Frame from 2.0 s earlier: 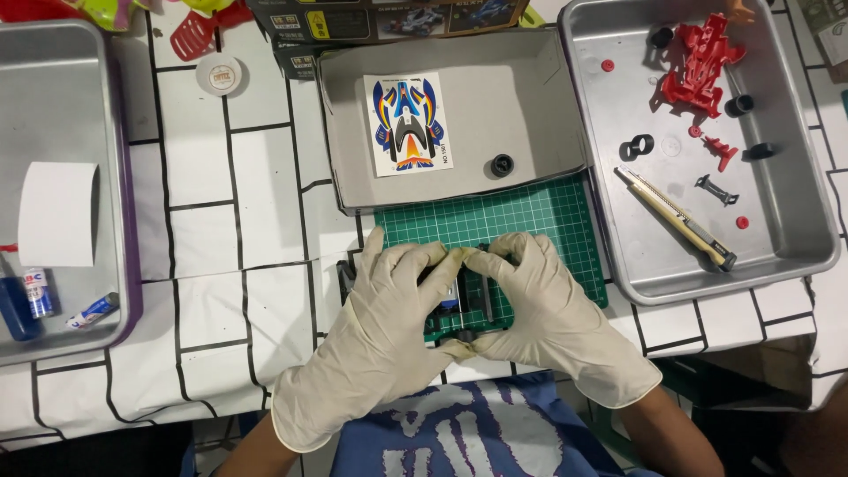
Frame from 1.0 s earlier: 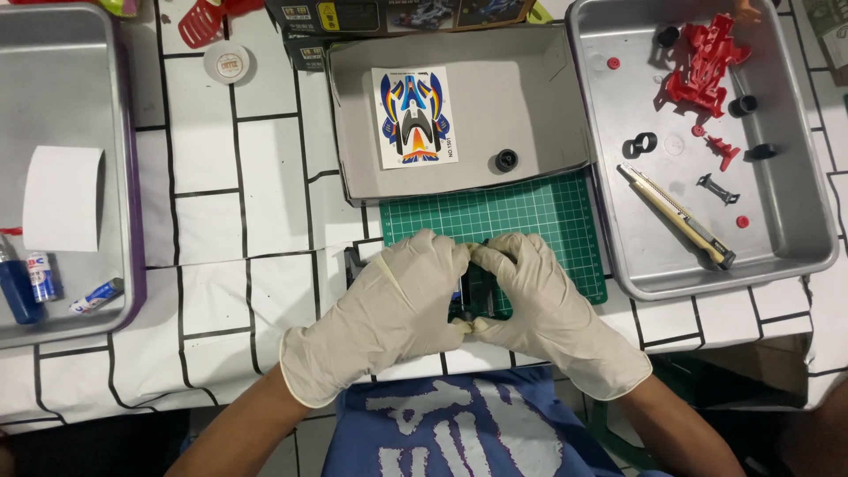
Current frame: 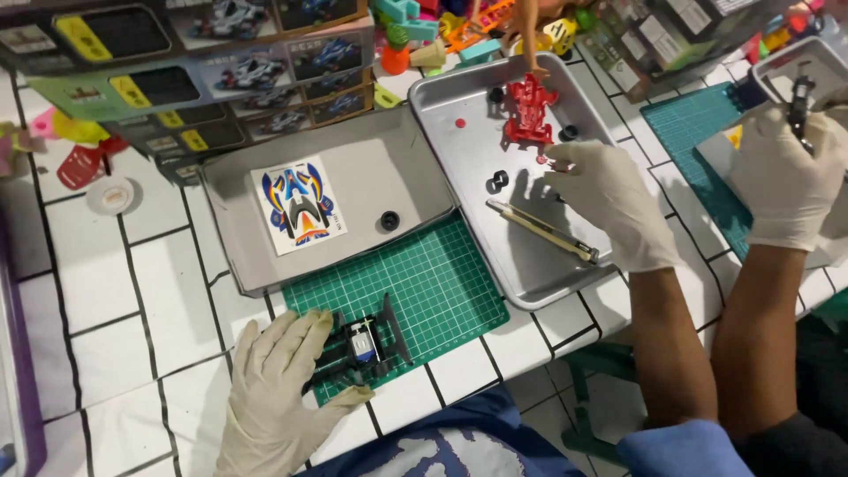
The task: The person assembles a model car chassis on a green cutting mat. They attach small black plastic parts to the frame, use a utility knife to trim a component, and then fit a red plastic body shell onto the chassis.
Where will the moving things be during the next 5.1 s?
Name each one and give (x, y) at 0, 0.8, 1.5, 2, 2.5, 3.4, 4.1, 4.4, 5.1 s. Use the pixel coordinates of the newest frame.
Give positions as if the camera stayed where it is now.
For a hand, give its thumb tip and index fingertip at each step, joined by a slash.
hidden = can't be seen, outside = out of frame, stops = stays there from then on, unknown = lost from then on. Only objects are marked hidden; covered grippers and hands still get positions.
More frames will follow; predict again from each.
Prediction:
black model car chassis: (339, 352) (320, 366) (292, 361) (309, 356) (294, 360) (303, 361) (312, 356) (316, 358) (352, 344)
black plastic wheel: (388, 221) (390, 227) (373, 294) (361, 311) (364, 313) (355, 316) (353, 318) (349, 319) (373, 301)
left hand: (371, 386)/(324, 322) (372, 393)/(322, 326) (361, 386)/(314, 319) (382, 382)/(337, 315) (378, 390)/(337, 319) (387, 387)/(336, 319) (382, 385)/(331, 318) (383, 385)/(333, 316) (311, 408)/(266, 345)
right hand: (550, 178)/(544, 154) (390, 227)/(391, 230) (372, 313)/(360, 295) (360, 314)/(357, 310) (366, 318)/(358, 308) (383, 418)/(337, 301) (373, 396)/(338, 308) (369, 395)/(337, 307) (574, 203)/(563, 180)

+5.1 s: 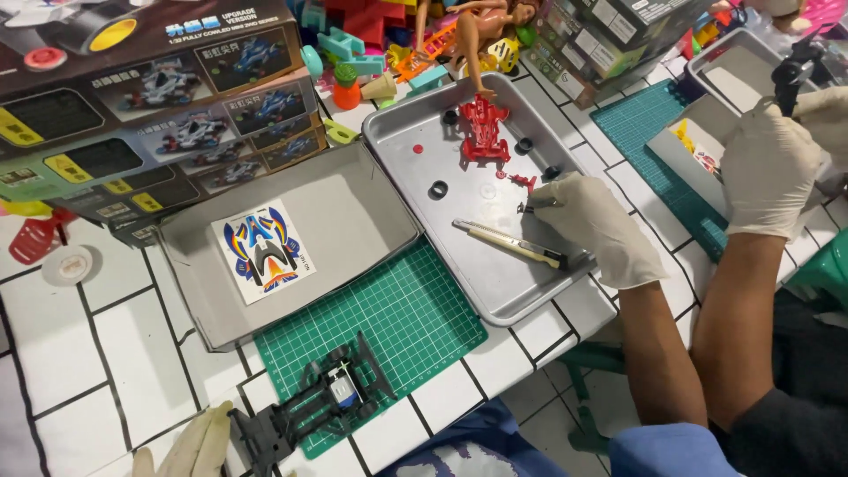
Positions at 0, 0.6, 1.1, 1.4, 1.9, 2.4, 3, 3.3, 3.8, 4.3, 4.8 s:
black model car chassis: (315, 403) (315, 403) (315, 403) (315, 403) (315, 403) (303, 400) (319, 393) (314, 396) (310, 392) (321, 386) (324, 385)
small black plastic bracket: (530, 207) (529, 189) (525, 190) (521, 198) (367, 351) (335, 379) (337, 380) (332, 385) (324, 386) stops
left hand: (296, 457)/(243, 398) (295, 462)/(229, 382) (321, 470)/(255, 376) (338, 455)/(264, 374) (346, 442)/(283, 369) (348, 441)/(278, 373) (349, 448)/(281, 369) (347, 446)/(278, 373) (345, 455)/(277, 372) (343, 449)/(271, 373) (341, 447)/(270, 372)
right hand: (536, 213)/(523, 191) (539, 197)/(533, 190) (555, 182)/(529, 183) (534, 206)/(522, 192) (385, 354)/(388, 356) (356, 417)/(342, 385) (363, 403)/(338, 382) (361, 406)/(335, 381) (345, 401)/(318, 371) (349, 386)/(323, 369) (345, 400)/(313, 369)

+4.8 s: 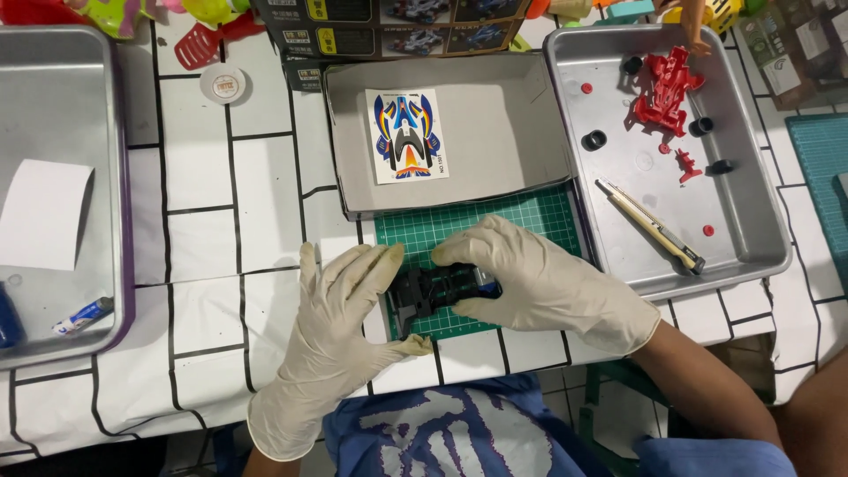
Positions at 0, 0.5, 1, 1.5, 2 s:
red plastic car body shell: (665, 91) (665, 91) (665, 91) (665, 91) (703, 111)
cream utility knife: (649, 227) (649, 227) (644, 219) (631, 226) (631, 226)
left hand: (434, 348)/(398, 252) (428, 346)/(393, 251) (423, 339)/(391, 246) stops
right hand: (455, 307)/(441, 265) (566, 274)/(553, 211) (667, 243)/(667, 230) (693, 150)/(688, 122) (765, 132)/(743, 126)

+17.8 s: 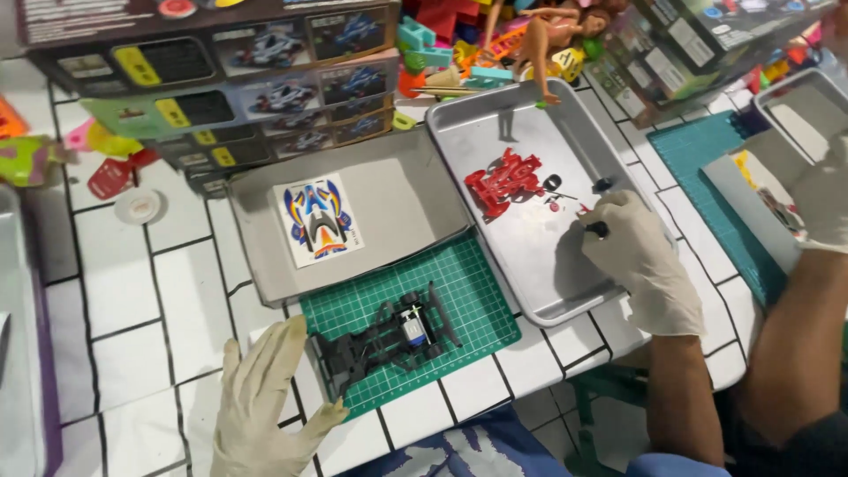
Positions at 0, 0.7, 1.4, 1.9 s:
black model car chassis: (386, 342) (395, 345) (390, 342) (370, 354)
black plastic wheel: (598, 229) (579, 222) (485, 253) hidden
left hand: (345, 406)/(297, 329) (345, 356)/(336, 325) (399, 330)/(394, 295) (383, 300)/(373, 283)
right hand: (597, 242)/(581, 223) (587, 232)/(562, 212) (487, 259)/(475, 239) (373, 301)/(357, 293)

